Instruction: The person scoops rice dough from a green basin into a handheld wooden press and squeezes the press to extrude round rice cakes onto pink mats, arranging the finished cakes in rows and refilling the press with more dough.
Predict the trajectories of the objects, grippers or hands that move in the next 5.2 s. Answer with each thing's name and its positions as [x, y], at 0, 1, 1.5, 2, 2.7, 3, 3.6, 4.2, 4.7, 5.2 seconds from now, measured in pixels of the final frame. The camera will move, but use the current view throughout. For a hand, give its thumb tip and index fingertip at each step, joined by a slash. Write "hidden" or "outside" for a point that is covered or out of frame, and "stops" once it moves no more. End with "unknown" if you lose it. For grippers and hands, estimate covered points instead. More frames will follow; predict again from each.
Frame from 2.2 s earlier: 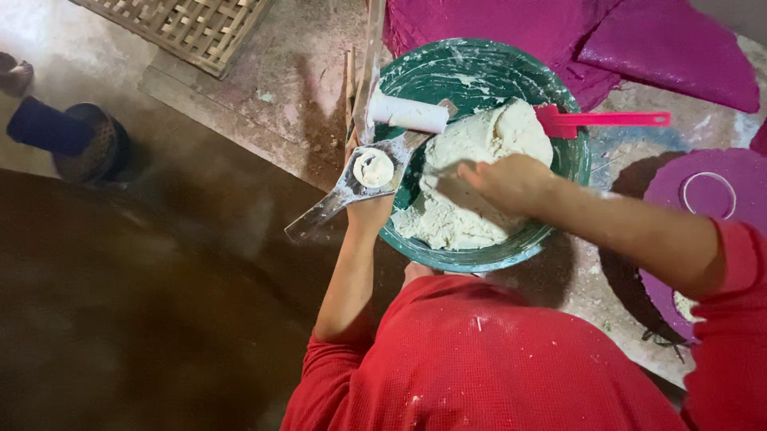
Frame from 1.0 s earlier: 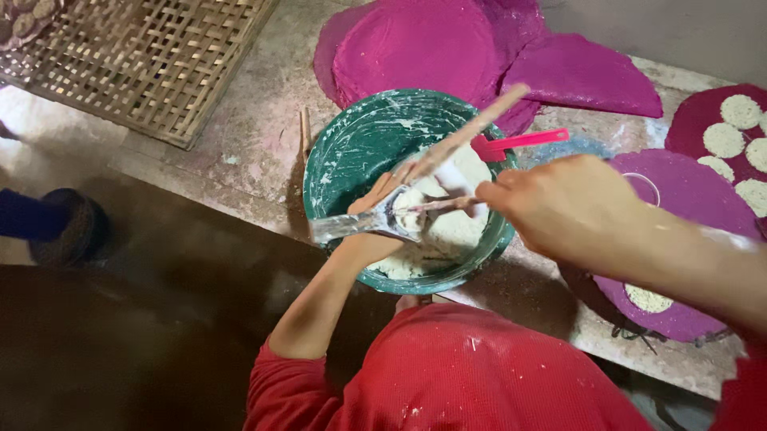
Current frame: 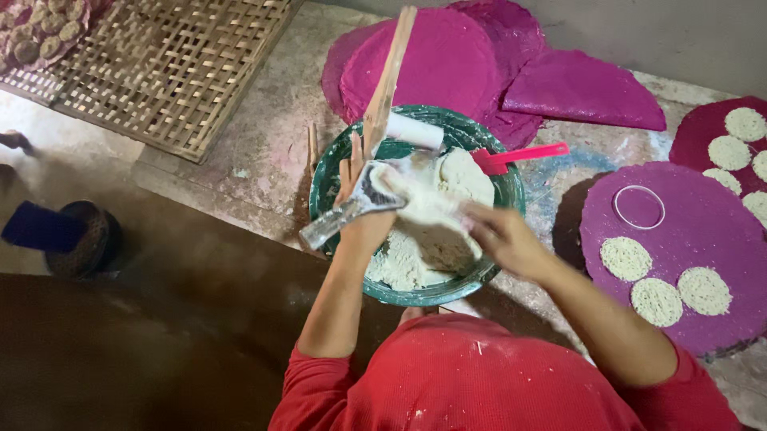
wooden dough press: [381, 186] [586, 283] [704, 321] outside outside outside [698, 249] [692, 251] [663, 248] [680, 240]
metal dough knife: [441, 207] [380, 263] stops
white ring mold: [639, 207] [639, 207] [639, 207] [639, 207] [631, 254] [638, 263] [645, 263] stops
round light purple mat on tray: [677, 255] [677, 255] [677, 255] [649, 251] [681, 261] stops
round rice cake: [626, 257] [626, 257] [626, 257] [610, 257] [677, 303] stops
round rice cake: [656, 302] [656, 302] [656, 302] [629, 301] [725, 324] stops
round rice cake: [703, 291] [703, 291] [703, 291] [677, 289] [740, 280] stops
left hand: [402, 186]/[387, 156] [563, 309]/[566, 278] [675, 347]/[705, 324] [601, 203]/[603, 180] [619, 284]/[622, 276] [632, 281]/[635, 245] [610, 165]/[621, 172] [615, 171]/[623, 180] [598, 165]/[606, 174] [613, 156]/[621, 167]
right hand: [468, 225]/[453, 198] [744, 303]/[747, 239] [766, 383]/[766, 294] [752, 392]/[758, 354] outside/[761, 367] outside/[735, 350] [738, 273]/[729, 330] [732, 272]/[729, 307] [699, 268]/[695, 310] [712, 260]/[705, 288]

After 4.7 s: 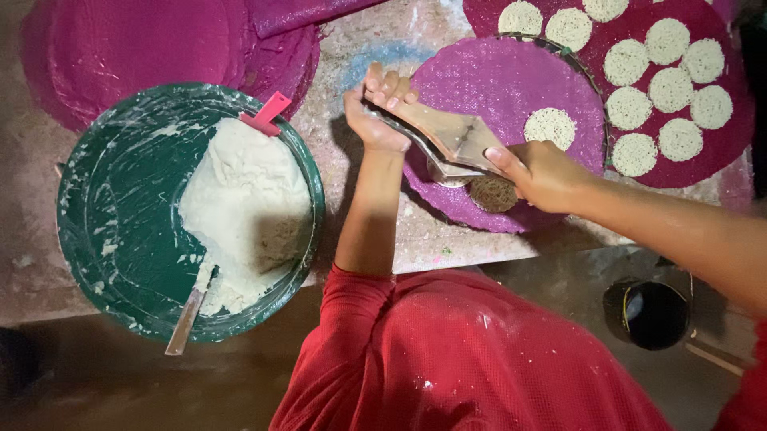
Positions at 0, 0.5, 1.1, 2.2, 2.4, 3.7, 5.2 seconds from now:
wooden dough press: [458, 144] [470, 128] [613, 131] [501, 276] [473, 326] [112, 316] [174, 283]
metal dough knife: [191, 308] [191, 308] [191, 308] [191, 308] [191, 308] [181, 318] [182, 283]
white ring mold: [449, 168] [449, 168] [454, 162] [497, 136] stops
left hand: [361, 81]/[371, 88] [368, 64]/[381, 74] [452, 194]/[447, 123] [507, 262]/[532, 238] [454, 313]/[464, 297] [144, 294]/[112, 295] [192, 274]/[147, 251]
right hand: [493, 151]/[513, 185] [503, 135]/[518, 156] [645, 194]/[582, 191] [563, 314]/[598, 260] [566, 360]/[560, 276] [224, 270]/[223, 260] [253, 238]/[247, 226]

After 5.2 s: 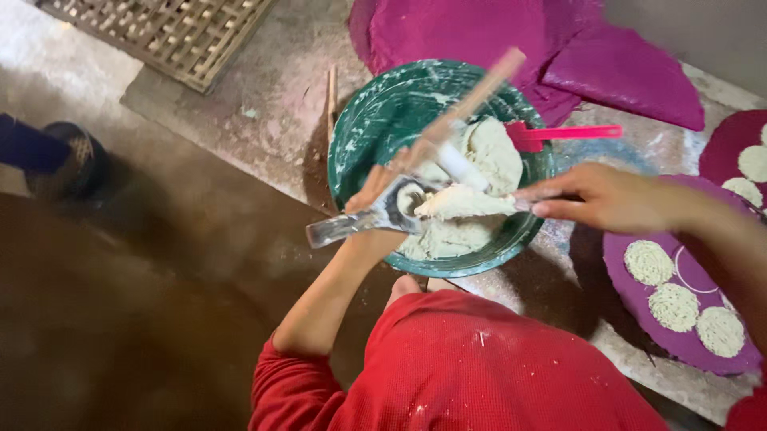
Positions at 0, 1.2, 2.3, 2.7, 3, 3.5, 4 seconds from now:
wooden dough press: [407, 201] [396, 173] [581, 211] [652, 327] outside outside outside
metal dough knife: [513, 204] [437, 159] hidden hidden hidden hidden hidden
left hand: [421, 204]/[417, 166] [415, 175]/[391, 134] [513, 250]/[538, 223] [644, 332]/[654, 296] [766, 355]/outside outside [708, 155]/[715, 160]
right hand: [534, 210]/[512, 199] [473, 196]/[457, 161] [686, 183]/[640, 117] [741, 385]/[741, 368] outside outside/[764, 368] outside

